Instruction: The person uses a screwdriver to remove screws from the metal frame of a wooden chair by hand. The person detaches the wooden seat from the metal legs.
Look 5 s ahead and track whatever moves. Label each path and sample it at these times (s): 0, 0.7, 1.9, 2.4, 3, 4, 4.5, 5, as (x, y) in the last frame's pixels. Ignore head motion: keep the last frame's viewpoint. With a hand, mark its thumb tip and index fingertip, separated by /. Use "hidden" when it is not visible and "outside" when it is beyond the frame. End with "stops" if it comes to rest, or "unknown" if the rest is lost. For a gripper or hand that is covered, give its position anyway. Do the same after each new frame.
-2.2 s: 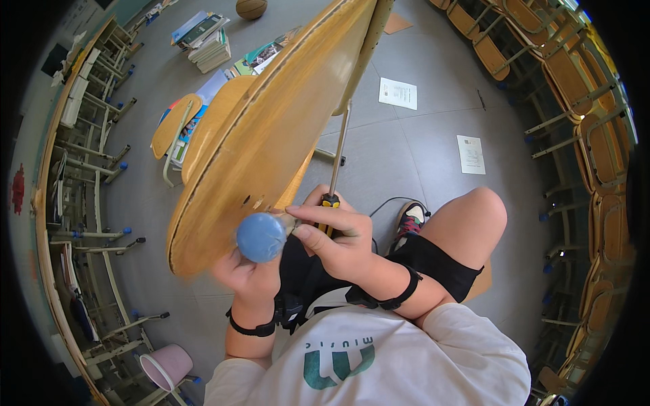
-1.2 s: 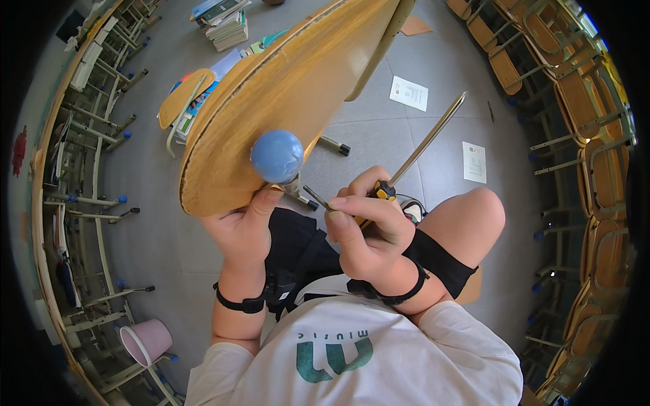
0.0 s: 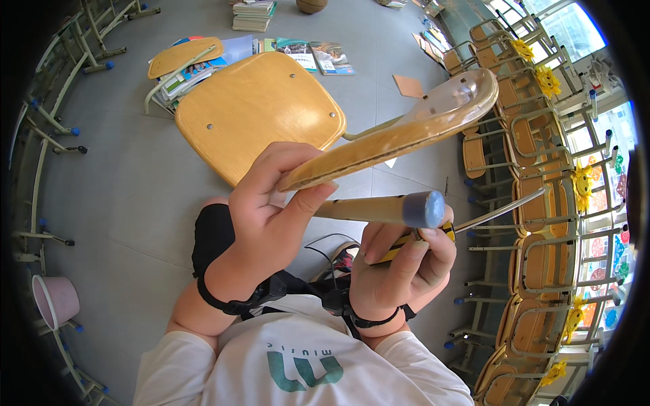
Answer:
curved wooden chair backrest: (396, 137) (416, 162) (415, 164) (400, 162) (401, 142) (387, 150) (387, 155) (391, 154)
yellow and black screwdriver: (452, 229) (473, 242) (501, 164) (409, 210) (419, 187) (427, 246) (428, 241) (431, 262)
long metal screw: hidden hidden hidden hidden (357, 201) (325, 209) (334, 215) (342, 220)
left hand: (325, 191)/(317, 164) (330, 212)/(326, 186) (322, 209)/(321, 182) (324, 215)/(316, 180) (319, 208)/(309, 176) (290, 205)/(286, 186) (295, 211)/(292, 190) (298, 216)/(291, 190)
right hand: (405, 247)/(418, 229) (409, 231)/(417, 236) (405, 250)/(415, 241) (395, 238)/(399, 202) (376, 239)/(366, 203) (315, 225)/(358, 210) (313, 218)/(361, 199) (335, 245)/(364, 238)

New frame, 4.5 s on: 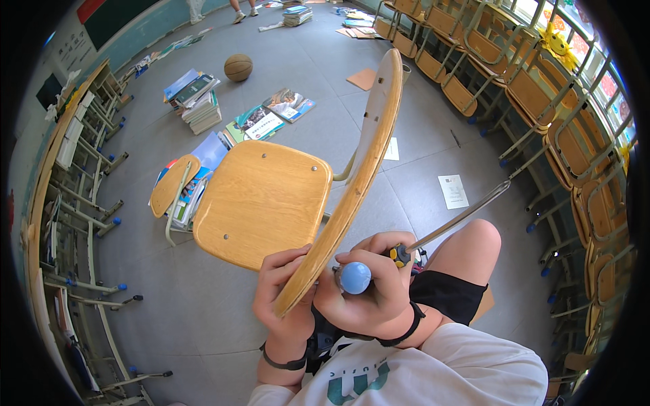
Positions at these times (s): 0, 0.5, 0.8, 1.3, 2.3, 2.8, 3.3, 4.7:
yellow and black screwdriver: (416, 246) (429, 261) (384, 225) (369, 243) (374, 242) stops
left hand: (311, 274)/(301, 260) (313, 278)/(299, 262) (312, 280)/(298, 262) (295, 285)/(288, 262) (316, 295)/(298, 252) (315, 283)/(299, 257) stops
right hand: (317, 279)/(336, 252) (347, 287)/(355, 277) (351, 292)/(360, 268) (341, 296)/(323, 268) (341, 302)/(330, 273) (342, 302)/(333, 274) (343, 305)/(333, 276) (353, 304)/(333, 278)

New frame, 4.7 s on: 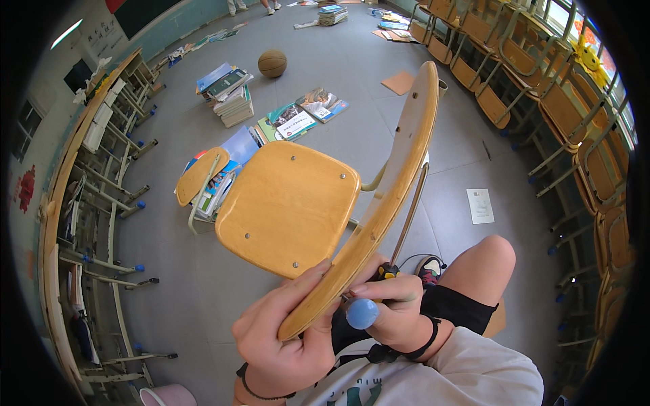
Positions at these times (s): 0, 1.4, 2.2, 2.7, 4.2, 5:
curved wooden chair backrest: (386, 203) (340, 185) (339, 199) (346, 198) (357, 205) (357, 203)
yellow and black screwdriver: (394, 257) (372, 272) (469, 225) (478, 219) (444, 288) (427, 251)
long metal screw: hidden hidden (334, 283) (334, 283) (347, 274) (352, 275)
left hand: (330, 297)/(314, 275) (283, 300)/(254, 274) (273, 282)/(275, 264) (295, 288)/(258, 239) (303, 285)/(293, 256) (301, 285)/(288, 257)
right hand: (361, 319)/(346, 291) (327, 322)/(338, 288) (445, 234)/(435, 222) (458, 223)/(442, 214) (354, 304)/(370, 298) (367, 305)/(382, 294)

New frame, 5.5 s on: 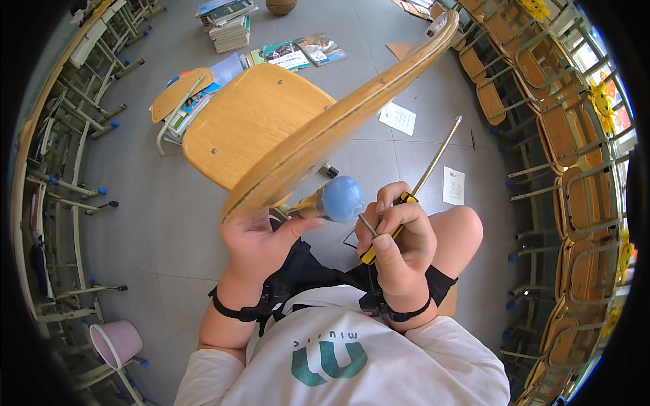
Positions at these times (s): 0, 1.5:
curved wooden chair backrest: (340, 127) (251, 77)
yellow and black screwdriver: (411, 196) (363, 185)
long metal screw: (368, 225) (315, 227)
left hand: (318, 222)/(288, 180) (260, 220)/(275, 219)
right hand: (370, 237)/(377, 225) (339, 243)/(348, 233)

